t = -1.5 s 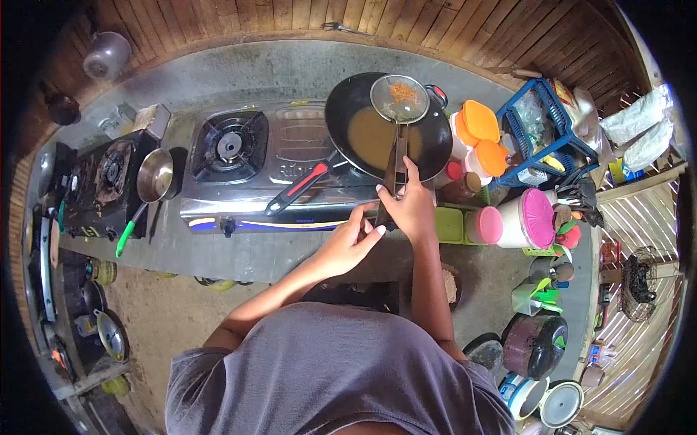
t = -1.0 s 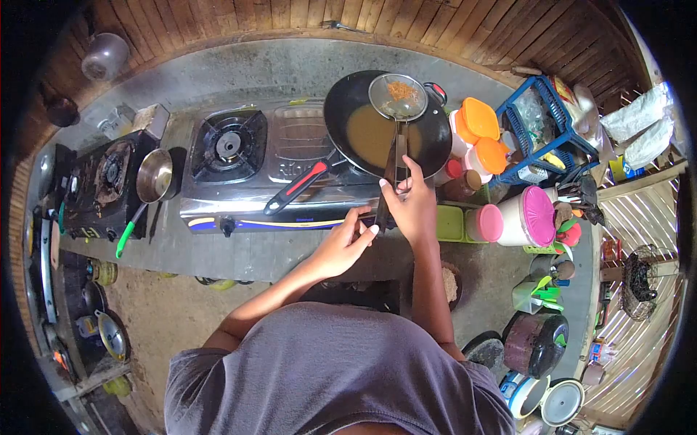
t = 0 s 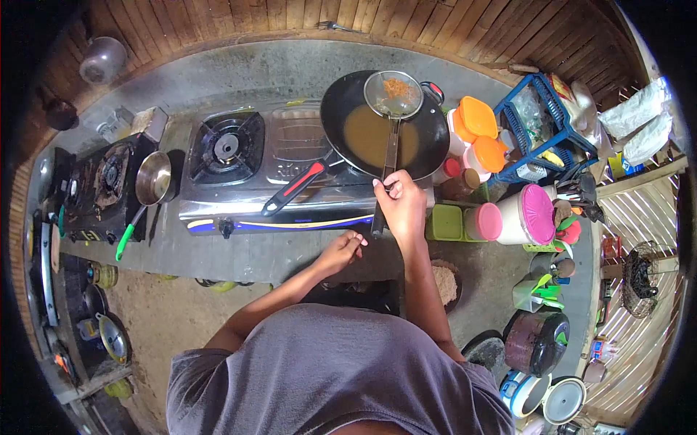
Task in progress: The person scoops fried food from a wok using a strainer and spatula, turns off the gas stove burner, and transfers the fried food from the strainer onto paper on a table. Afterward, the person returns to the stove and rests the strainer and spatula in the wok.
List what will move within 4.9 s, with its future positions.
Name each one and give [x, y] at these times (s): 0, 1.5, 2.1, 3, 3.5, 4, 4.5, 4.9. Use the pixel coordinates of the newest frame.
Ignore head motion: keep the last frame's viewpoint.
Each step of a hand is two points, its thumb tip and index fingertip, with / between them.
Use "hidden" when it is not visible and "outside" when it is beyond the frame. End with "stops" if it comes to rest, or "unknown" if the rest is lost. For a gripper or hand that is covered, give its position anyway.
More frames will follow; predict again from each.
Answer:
left hand: [358, 235]/[364, 245] [338, 231]/[344, 238] [297, 278]/[303, 285] [295, 277]/[295, 275] stops
right hand: [377, 183]/[389, 184] [407, 193]/[407, 195] [381, 241]/[387, 230] [378, 229]/[387, 224] stops

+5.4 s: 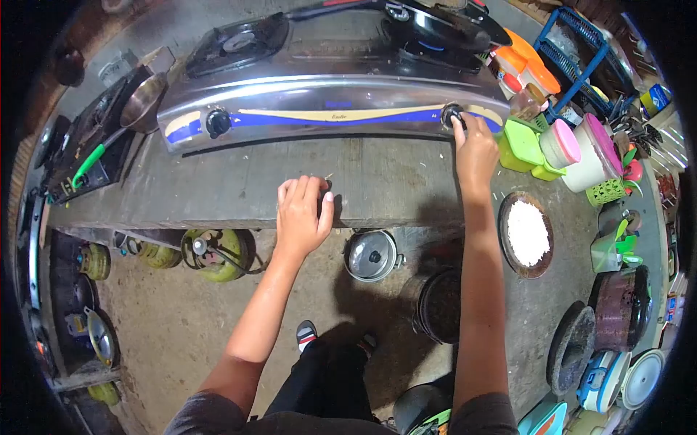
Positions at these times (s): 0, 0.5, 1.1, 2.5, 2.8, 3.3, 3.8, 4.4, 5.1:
metal mesh strainer: outside outside outside outside outside [437, 5] outside outside outside
metal spatula with dark wooden handle: [466, 19] [466, 19] [466, 19] [466, 19] outside outside outside outside outside
left hand: [328, 195]/[323, 191] [317, 242]/[312, 233] [387, 186]/[387, 198] [466, 22]/[472, 44] [470, 27]/[473, 42] [468, 27]/[472, 44] [470, 25]/[475, 45] outside outside
right hand: [456, 120]/[464, 116] [424, 215]/[459, 179] [487, 207]/[499, 187] [452, 13]/[478, 18] [452, 12]/[472, 27] [466, 17]/[468, 34] [483, 9]/[476, 24] outside/[483, 1] outside

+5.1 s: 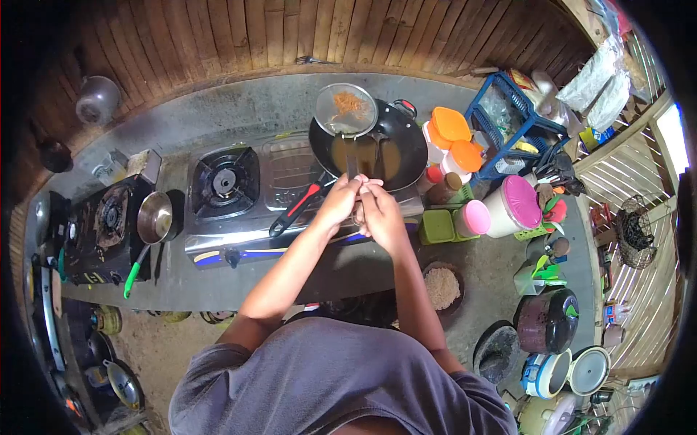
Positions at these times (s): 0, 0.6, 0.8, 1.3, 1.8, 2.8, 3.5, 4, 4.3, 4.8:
metal mesh strainer: [346, 119] [337, 130] [339, 130] [358, 143] [364, 143] [358, 146] [412, 214] outside outside hidden
metal spatula with dark wooden handle: [377, 163] [378, 169] [384, 168] [408, 137] [395, 145] [410, 143] [471, 311] outside outside hidden
golden-brown fried food bits: [347, 103] [343, 115] [346, 116] [365, 130] [370, 128] [366, 130] [429, 203] outside outside hidden
left hand: [360, 177]/[369, 184] [335, 191]/[343, 198] [337, 192]/[344, 200] [356, 205]/[363, 208] [362, 205]/[368, 210] [349, 205]/[353, 209] [374, 261]/[380, 264] outside outside outside
right hand: [367, 192]/[362, 190] [369, 214]/[379, 186] [381, 217]/[392, 186] [419, 193]/[425, 171] [408, 196]/[412, 175] [401, 210]/[415, 191] [435, 330]/[432, 308] outside outside unknown

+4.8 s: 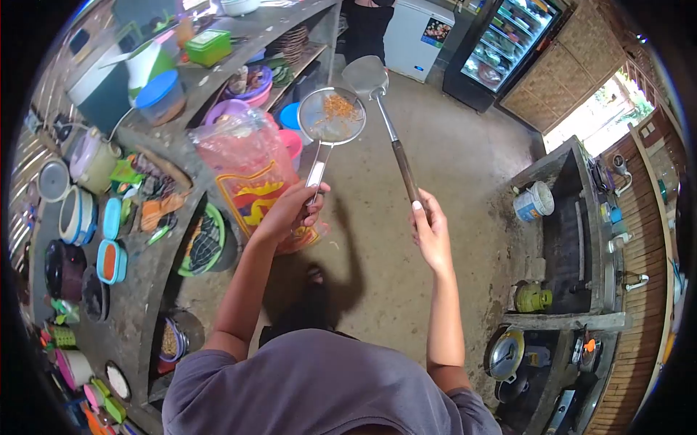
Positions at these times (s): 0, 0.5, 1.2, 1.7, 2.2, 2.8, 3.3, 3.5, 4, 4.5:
metal mesh strainer: [330, 123] [365, 35] outside outside outside outside outside outside stops
metal spatula with dark wooden handle: [394, 139] [403, 42] outside outside outside stops
golden-brown fried food bits: [339, 107] [367, 33] outside outside outside outside outside stops
left hand: [316, 186]/[327, 191] [357, 66]/[364, 73] [344, 4]/[348, 6] outside outside outside outside outside outside outside
right hand: [415, 203]/[413, 191] [429, 70]/[429, 60] [388, 1]/outside outside outside stops

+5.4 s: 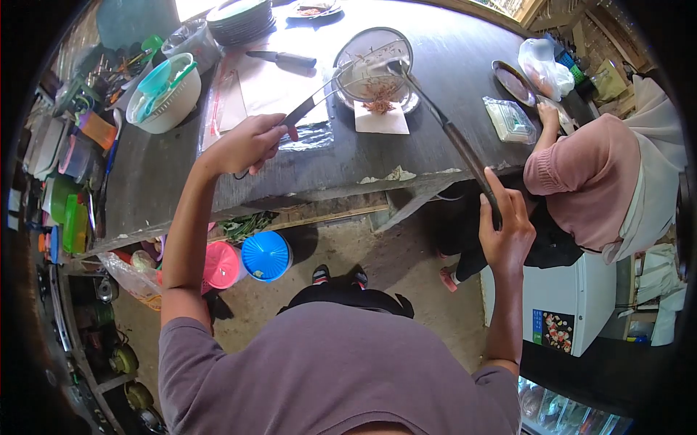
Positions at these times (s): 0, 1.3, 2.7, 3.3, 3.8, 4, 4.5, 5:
metal mesh strainer: [367, 70] [362, 62] [368, 72] [372, 71] [375, 69] [378, 67] [384, 67] [386, 67]
metal spatula with dark wooden handle: [445, 124] [440, 134] [449, 141] [442, 140] [458, 139] [448, 147] stops
left hand: [283, 129]/[289, 141] [279, 124]/[285, 135] [282, 129]/[287, 136] [282, 125]/[282, 133] [282, 120]/[282, 124] [282, 119]/[282, 124] [285, 118]/[285, 119] [286, 113]/[286, 116]
right hand: [487, 200]/[490, 170] [472, 209]/[479, 184] [485, 210]/[489, 186] [488, 213]/[489, 189] [493, 212]/[498, 188] [485, 217]/[488, 195] stops

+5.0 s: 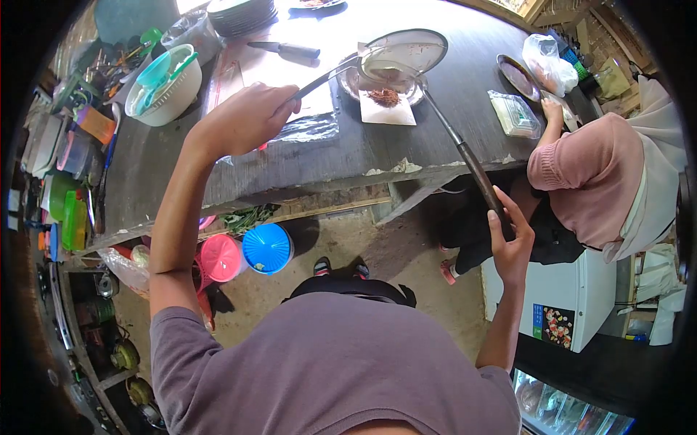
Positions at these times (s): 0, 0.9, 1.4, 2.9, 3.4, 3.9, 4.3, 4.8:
metal mesh strainer: [395, 58] [385, 41] [343, 34] [94, 396] [63, 361] [42, 322] [35, 309] [34, 296]
metal spatula with dark wooden handle: [457, 139] [457, 144] [478, 120] [89, 375] [58, 341] [40, 291] [36, 287] [37, 286]
left hand: [292, 103]/[291, 106] [279, 100]/[279, 108] [279, 135]/[294, 143] [112, 404]/[113, 399] [75, 368]/[75, 364] [50, 328]/[51, 325] [42, 314]/[43, 311] [39, 299]/[40, 295]
right hand: [496, 212]/[498, 189] [498, 215]/[502, 190] [502, 208]/[500, 188] [96, 372]/[97, 369] [64, 340]/[65, 339] [46, 292]/[46, 290] [39, 283]/[37, 282] [41, 283]/[38, 281]

